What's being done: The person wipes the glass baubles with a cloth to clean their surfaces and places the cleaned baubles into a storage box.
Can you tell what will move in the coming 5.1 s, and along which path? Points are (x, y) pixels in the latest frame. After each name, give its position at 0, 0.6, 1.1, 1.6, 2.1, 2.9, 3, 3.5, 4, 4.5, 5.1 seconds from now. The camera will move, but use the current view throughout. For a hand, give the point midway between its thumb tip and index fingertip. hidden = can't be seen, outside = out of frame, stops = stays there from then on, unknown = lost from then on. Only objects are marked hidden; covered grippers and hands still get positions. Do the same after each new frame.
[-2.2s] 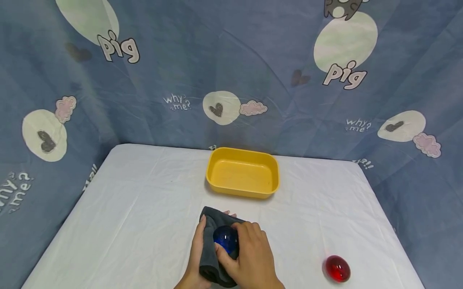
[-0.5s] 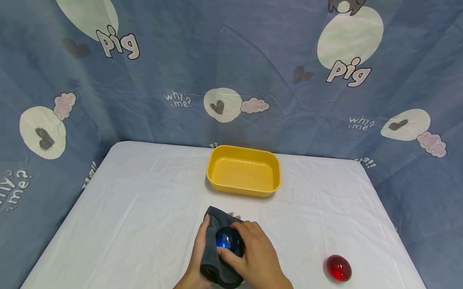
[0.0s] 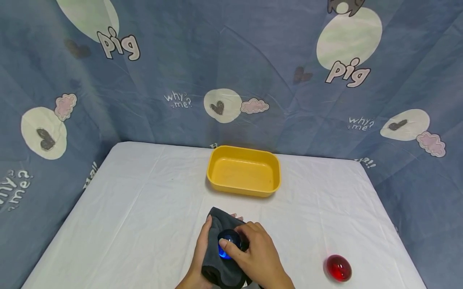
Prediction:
blue glass bauble: (229, 243) (229, 240) (231, 240) (231, 240) (231, 240) (229, 238) (229, 238) (230, 240) (229, 245) (233, 240) (254, 213)
right hand: (220, 236) (219, 238) (221, 234) (220, 236) (218, 239) (220, 235) (220, 235) (220, 236) (221, 236) (231, 229) (250, 206)

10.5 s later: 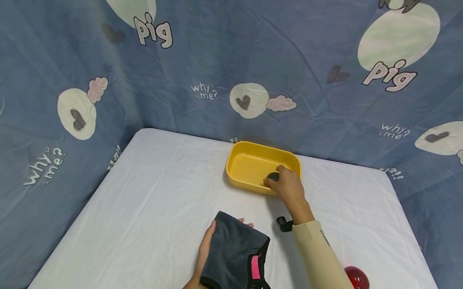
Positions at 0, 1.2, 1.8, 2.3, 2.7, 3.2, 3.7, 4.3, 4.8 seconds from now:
red glass bauble: (357, 279) (357, 279) (357, 279) (357, 279) (359, 278) (359, 278) (350, 266) (296, 233) (260, 231)
right hand: (263, 176) (273, 181) (309, 215) (341, 257) (344, 273) (346, 275) (337, 258) (281, 226) (244, 228)

